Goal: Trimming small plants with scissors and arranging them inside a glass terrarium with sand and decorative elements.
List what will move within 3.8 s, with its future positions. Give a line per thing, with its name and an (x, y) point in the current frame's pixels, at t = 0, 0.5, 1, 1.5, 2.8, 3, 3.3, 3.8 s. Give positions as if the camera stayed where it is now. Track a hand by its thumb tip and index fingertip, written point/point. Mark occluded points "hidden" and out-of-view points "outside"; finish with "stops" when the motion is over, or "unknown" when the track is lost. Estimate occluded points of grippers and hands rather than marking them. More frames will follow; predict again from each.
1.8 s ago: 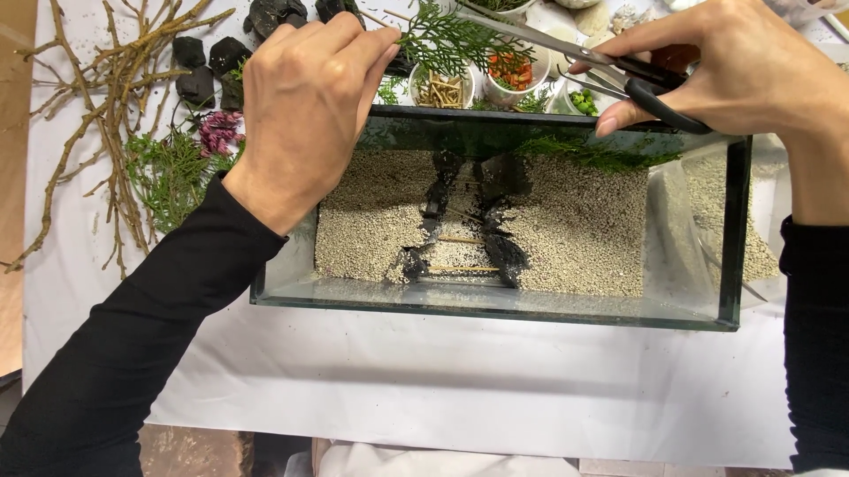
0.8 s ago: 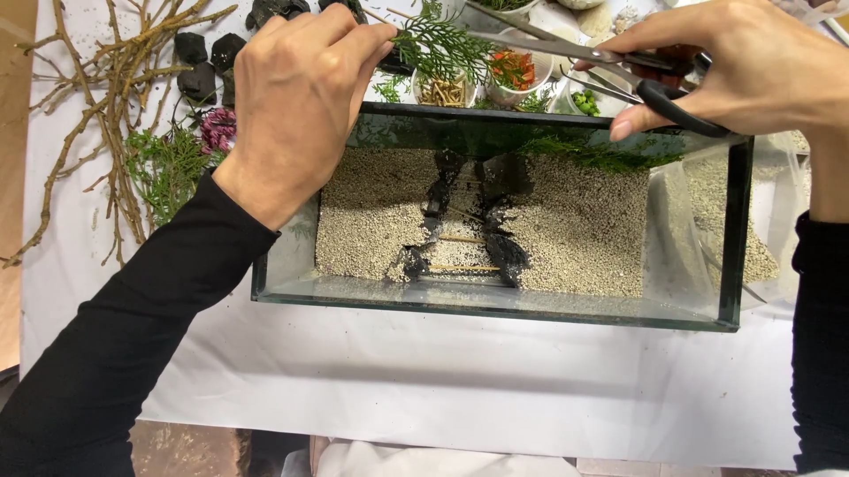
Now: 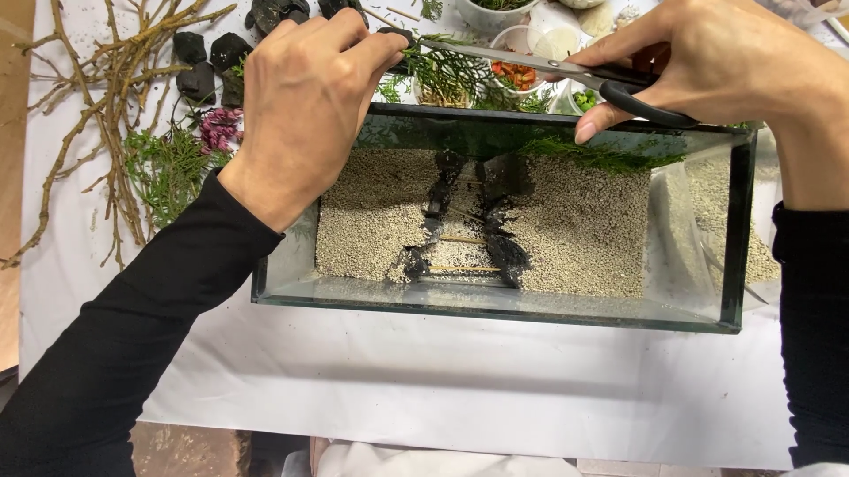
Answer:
black-handled scissors: (584, 72) (590, 71) (578, 68) (576, 69) (666, 32) (680, 24) (756, 40) (730, 43)
green conifer sprig: (454, 73) (446, 76) (452, 86) (447, 83) (456, 71) (455, 58) (447, 50) (469, 8)
left hand: (392, 48)/(394, 41) (386, 49)/(390, 42) (381, 49)/(394, 54) (384, 47)/(392, 53) (393, 48)/(383, 53) (396, 40)/(383, 48) (394, 43)/(383, 37) (406, 37)/(396, 39)
right hand: (584, 140)/(571, 72) (587, 131)/(581, 72) (581, 137)/(554, 89) (577, 134)/(563, 99) (658, 111)/(665, 24) (667, 102)/(686, 23) (751, 44)/(788, 6) (715, 76)/(756, 35)

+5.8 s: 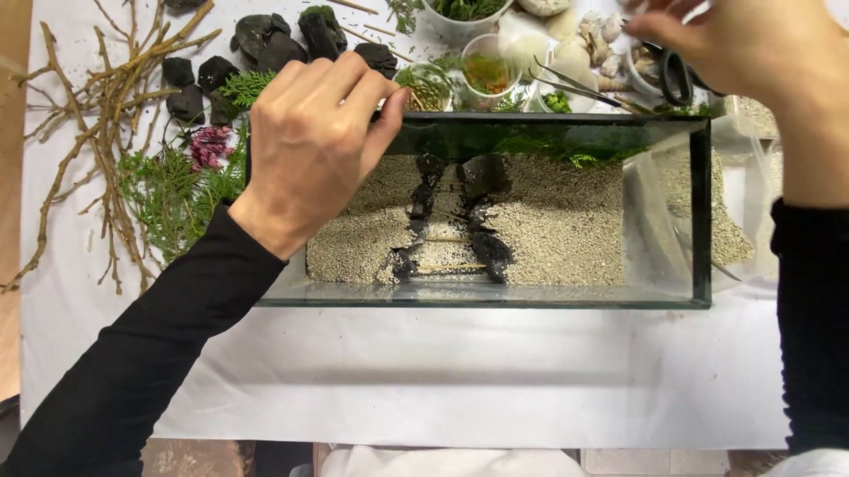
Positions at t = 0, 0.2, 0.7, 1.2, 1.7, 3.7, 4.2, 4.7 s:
green conifer sprig: (458, 76) (453, 67) (454, 54) (459, 48) (460, 45) hidden hidden hidden
curved metal tweezers: (597, 95) (597, 95) (579, 82) (592, 3) (617, 33) (602, 87) stops
left hand: (403, 80)/(379, 99) (396, 82)/(376, 102) (397, 81)/(377, 105) (398, 85)/(380, 101) (399, 81)/(381, 100) (415, 89)/(385, 98) (416, 89)/(386, 100) (418, 96)/(390, 107)
right hand: (631, 30)/(633, 31) (594, 80)/(594, 60) (572, 88)/(575, 75) (615, 19)/(602, 9) (624, 43)/(612, 34) (703, 40)/(705, 29) unknown

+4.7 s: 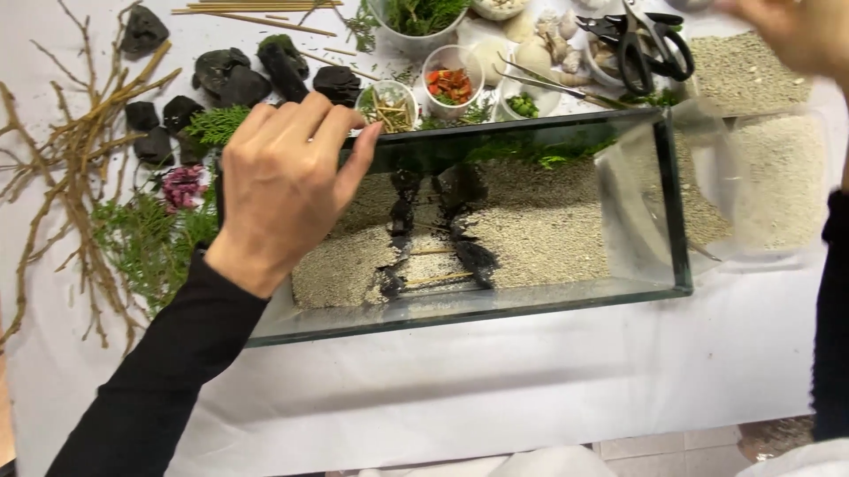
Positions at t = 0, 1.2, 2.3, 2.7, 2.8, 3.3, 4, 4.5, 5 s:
metal spoon: (669, 231) (709, 228) (699, 173) (710, 169) (728, 169) (580, 188) (334, 219) hidden hidden
clear plastic tub of coarse sand: (670, 186) (670, 186) (679, 154) (680, 155) (674, 161) stops
left hand: (375, 123)/(348, 136) (375, 124)/(341, 132) (320, 152)/(287, 128) (321, 155)/(295, 133) (322, 155)/(295, 135) (327, 166)/(298, 129) (310, 155)/(298, 126) stops

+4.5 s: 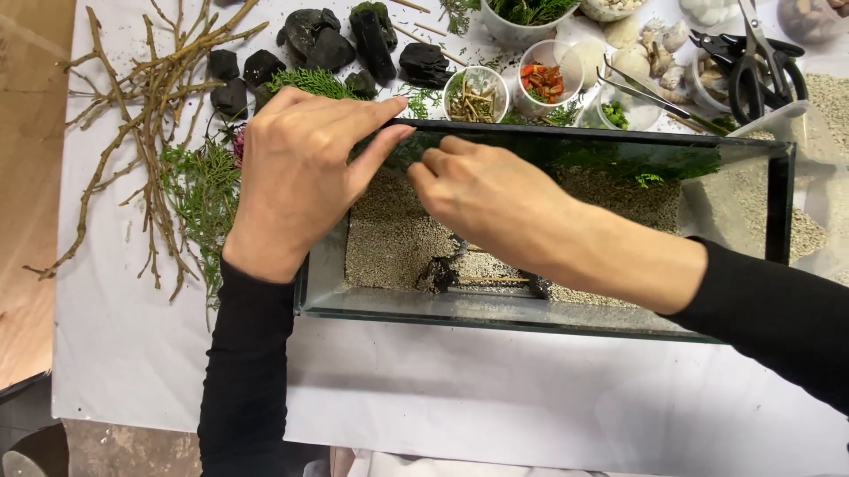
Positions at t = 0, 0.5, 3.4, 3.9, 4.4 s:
right hand: (452, 186)/(432, 175) (442, 202)/(423, 189) unknown

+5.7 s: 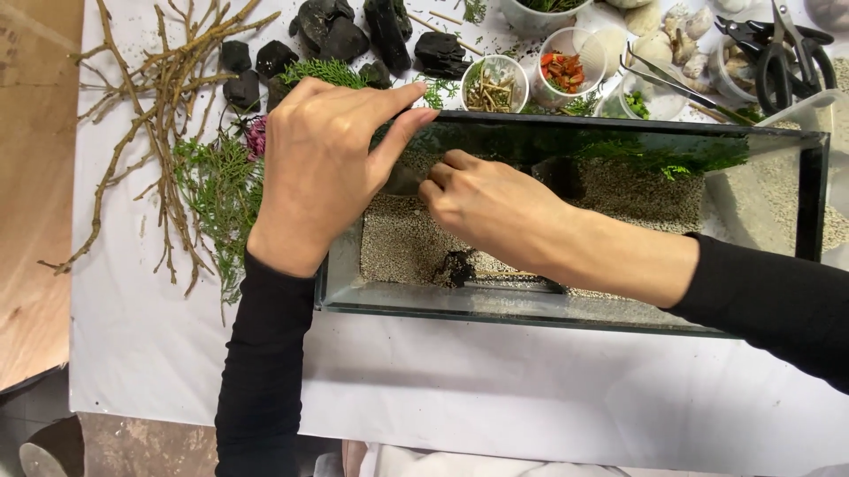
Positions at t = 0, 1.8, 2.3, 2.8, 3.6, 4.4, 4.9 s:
metal spoon: hidden hidden hidden (797, 229) (577, 182) (578, 198) (575, 203)

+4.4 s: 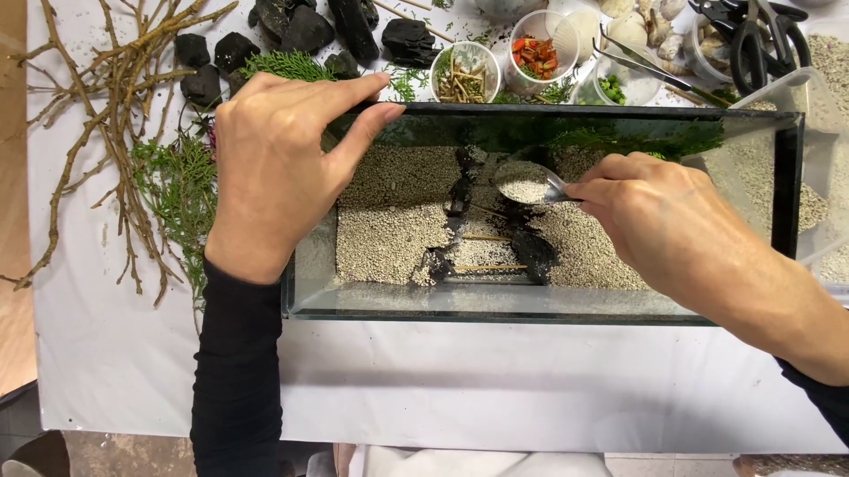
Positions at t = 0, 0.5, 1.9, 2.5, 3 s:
metal spoon: (554, 189) (551, 195) (574, 207) (573, 235) (581, 259)
right hand: (599, 205)/(568, 192) (631, 216)/(562, 187) (663, 231)/(597, 208) (657, 263)/(597, 238) (663, 292)/(608, 257)

